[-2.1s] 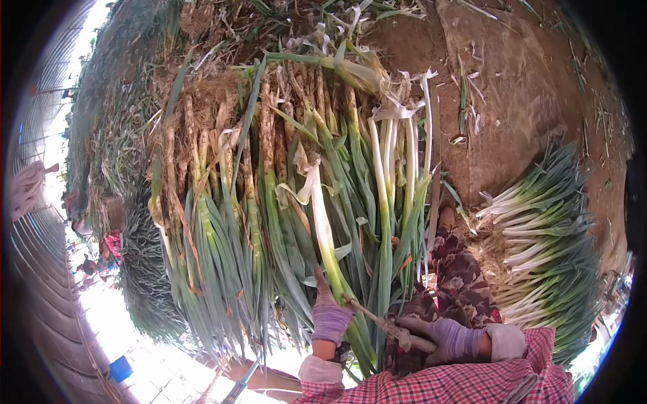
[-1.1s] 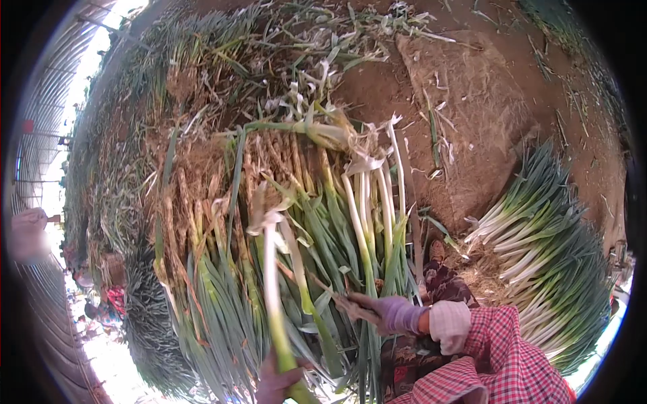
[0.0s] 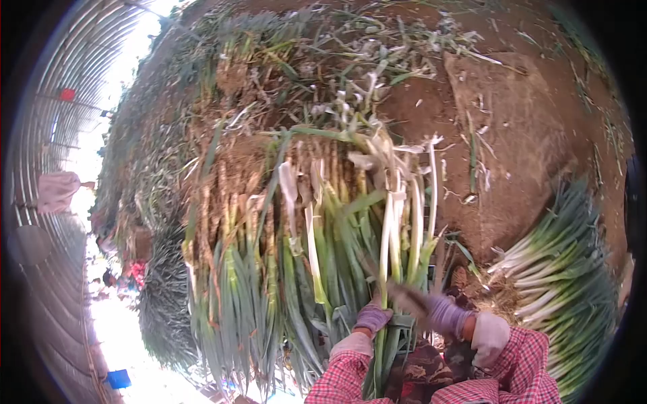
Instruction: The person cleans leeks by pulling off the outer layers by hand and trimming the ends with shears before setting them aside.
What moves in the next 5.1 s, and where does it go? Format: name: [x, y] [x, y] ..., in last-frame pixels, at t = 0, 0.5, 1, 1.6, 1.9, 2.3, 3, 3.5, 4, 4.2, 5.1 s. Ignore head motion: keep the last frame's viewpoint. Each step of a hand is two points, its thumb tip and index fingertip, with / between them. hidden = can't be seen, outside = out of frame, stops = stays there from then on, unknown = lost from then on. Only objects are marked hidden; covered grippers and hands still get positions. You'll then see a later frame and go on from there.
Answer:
metal shears-like trimming tool: [396, 294] [383, 294] [362, 312] [399, 346] [400, 382] [394, 342] [390, 346] [387, 342] [357, 333] [354, 322] [363, 317]
thick leek: [383, 275] [366, 289] stops
long leek: [271, 283] [262, 274] [261, 281] [348, 327] [347, 322] [347, 318] [348, 317] [340, 335] [334, 365] [334, 363] [346, 343]
left hand: [389, 311]/[372, 285] [288, 280]/[285, 278] [311, 271]/[297, 267] [348, 366]/[345, 346] [363, 357]/[344, 329] [361, 357]/[339, 328] [358, 355]/[338, 325] [348, 374]/[333, 339] [344, 395]/[331, 366] [344, 395]/[340, 365] [360, 373]/[353, 352]
right hand: [417, 319]/[410, 276] [401, 329]/[390, 279] [385, 344]/[369, 301] [413, 382]/[404, 333] outside/[409, 366] [408, 365]/[399, 329] [405, 369]/[398, 332] [403, 375]/[395, 336] [374, 347]/[367, 321] [376, 340]/[365, 311] [380, 331]/[376, 304]

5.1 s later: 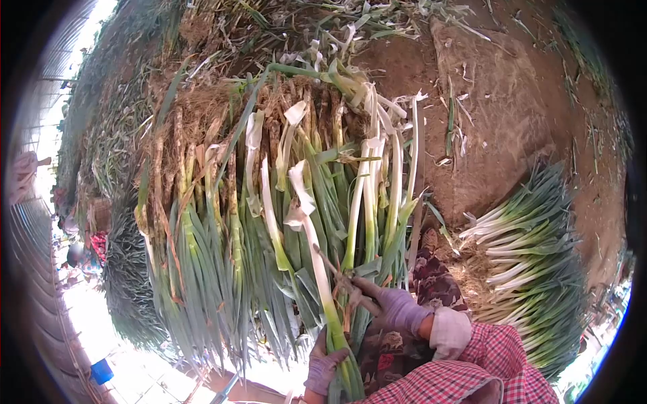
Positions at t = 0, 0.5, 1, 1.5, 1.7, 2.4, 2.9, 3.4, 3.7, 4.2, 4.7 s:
metal shears-like trimming tool: [347, 286] [338, 278] [411, 251] [363, 275] [348, 280] [373, 308] [405, 345] [385, 315] [370, 327] [342, 346] [322, 270]
long leek: [333, 318] [333, 316] [351, 244] stops
slender leek: [237, 242] [237, 242] [237, 242] [233, 243] [240, 235] [257, 299] [339, 297] [311, 313] [296, 320] [293, 321] [306, 329]
left hand: [351, 350]/[337, 326] [337, 344]/[336, 324] [355, 275]/[343, 249] [242, 254]/[236, 246] [247, 250]/[233, 241] [270, 337]/[276, 323] [340, 328]/[344, 318] [323, 339]/[310, 323] [311, 352]/[291, 329] [310, 354]/[288, 332] [323, 356]/[299, 335]
right hand: [367, 301]/[360, 270] [355, 289]/[348, 265] [415, 280]/[416, 236] [385, 311]/[371, 261] [374, 320]/[358, 272] [394, 338]/[381, 295] [424, 380]/[408, 341] [401, 357]/[389, 313] [388, 372]/[378, 323] [370, 369]/[355, 326] [341, 303]/[329, 262]

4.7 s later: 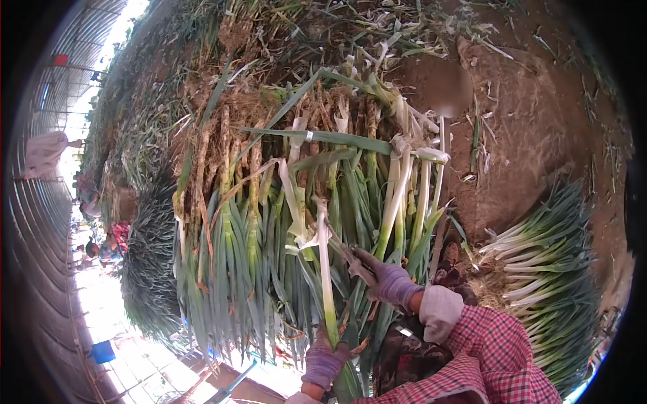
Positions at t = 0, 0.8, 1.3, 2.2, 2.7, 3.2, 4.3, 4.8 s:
metal shears-like trimming tool: [353, 262] [369, 285] [451, 259] [319, 276] [321, 318] [334, 347] [329, 264] [348, 263]
slender leek: [331, 318] [349, 317] [353, 246] [328, 274] [328, 274] [328, 274] hidden hidden
leek with dry leaves: hidden hidden hidden [214, 233] [281, 290] [302, 316] [306, 313] [304, 327]
left hand: [345, 345]/[323, 323] [365, 346]/[345, 320] [370, 275]/[351, 236] [236, 243]/[215, 231] [302, 325]/[283, 300] [326, 340]/[291, 307] [329, 347]/[300, 313] [318, 360]/[298, 325]
right hand: [368, 294]/[360, 254] [386, 303]/[380, 266] [448, 280]/[454, 243] [332, 323]/[323, 273] [339, 368]/[333, 319] [346, 390]/[343, 339] [342, 300]/[331, 254] [352, 281]/[337, 241]

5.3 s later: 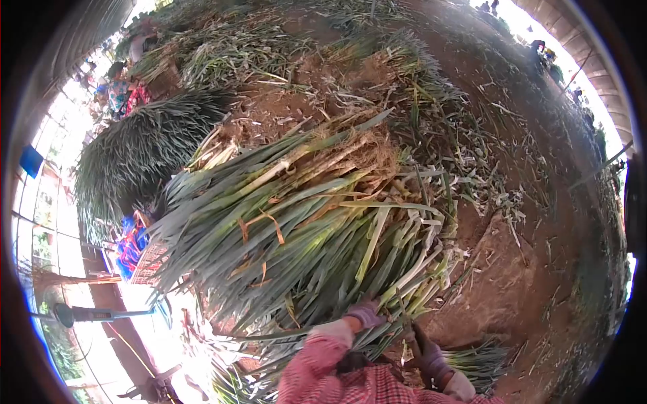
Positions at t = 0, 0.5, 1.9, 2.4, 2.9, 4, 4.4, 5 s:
metal shears-like trimming tool: [410, 336] [391, 319] [386, 320] [396, 373] [399, 367] [382, 355] [382, 355] [382, 332]
large leafy leek: hidden [317, 229] [344, 264] [371, 320] [364, 319] [358, 313] [356, 313] [342, 313]
left hand: [376, 308]/[376, 291] [330, 249]/[321, 226] [341, 276]/[328, 263] [371, 338]/[366, 333] [368, 341]/[357, 326] [362, 336]/[352, 312] [360, 334]/[339, 297] [349, 333]/[338, 297]
right hand: [406, 350]/[416, 326] [387, 354]/[400, 315] [388, 352]/[394, 318] [399, 392]/[407, 363] [395, 382]/[400, 359] [388, 375]/[396, 345] [384, 372]/[393, 340] [375, 362]/[387, 331]

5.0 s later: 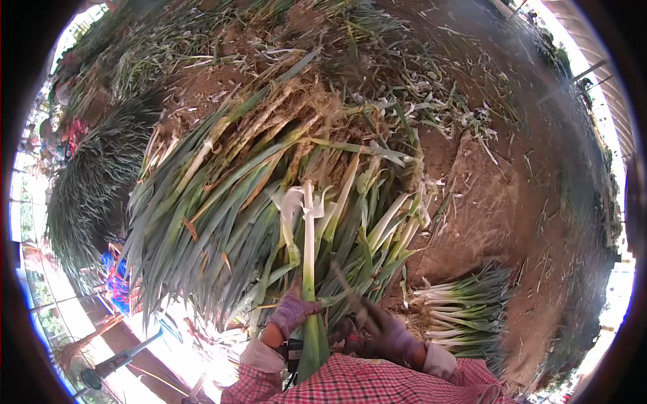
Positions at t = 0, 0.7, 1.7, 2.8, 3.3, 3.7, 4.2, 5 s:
metal shears-like trimming tool: [356, 301] [339, 264] [415, 307] [374, 298] [403, 332] [381, 336] [352, 294] [349, 293]
large leafy leek: [308, 288] [314, 307] [365, 257] [349, 253] stops
short leek: hidden hidden hidden [290, 251] [342, 294] [332, 296] [328, 297] [316, 314]
left hand: [322, 308]/[301, 271] [328, 332]/[308, 293] [363, 274]/[361, 243] [288, 264]/[278, 250] [341, 301]/[344, 301] [312, 291]/[316, 288] [338, 304]/[332, 293] [318, 318]/[321, 308]
right hand: [358, 335]/[362, 298] [341, 277]/[345, 257] [411, 309]/[416, 292] [378, 321]/[381, 288] [411, 371]/[407, 332] [397, 368]/[392, 329] [356, 300]/[355, 280] [352, 314]/[356, 284]

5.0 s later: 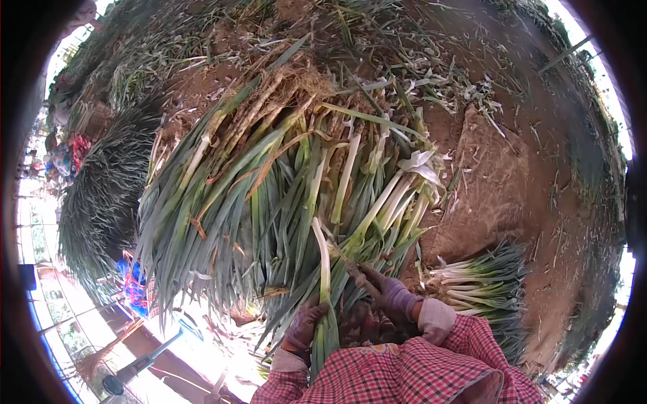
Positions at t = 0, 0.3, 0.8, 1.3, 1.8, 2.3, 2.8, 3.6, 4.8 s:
metal shears-like trimming tool: [358, 275] [358, 271] [363, 274] [362, 327] [363, 307] [345, 254] [389, 243] [382, 252] [362, 263]
short leek: [325, 298] [331, 299] [343, 301] [315, 283] [318, 286] [325, 299] [352, 300] hidden hidden
leek with pale stem: [185, 182] [185, 182] [185, 182] [185, 182] [185, 182] [185, 182] [185, 182] [185, 182] [234, 214]
left hand: [326, 302]/[330, 292] [337, 312]/[338, 302] [353, 318]/[339, 300] [325, 305]/[304, 277] [328, 304]/[306, 271] [335, 314]/[323, 282] [361, 323]/[355, 285] [248, 198]/[238, 187] [242, 215]/[233, 211]
right hand: [362, 297]/[365, 265] [359, 285]/[362, 259] [371, 274]/[371, 254] [384, 351]/[376, 316] [376, 337]/[371, 299] [346, 264]/[348, 242] [389, 250]/[389, 233] [379, 275]/[385, 236] [369, 290]/[365, 252]

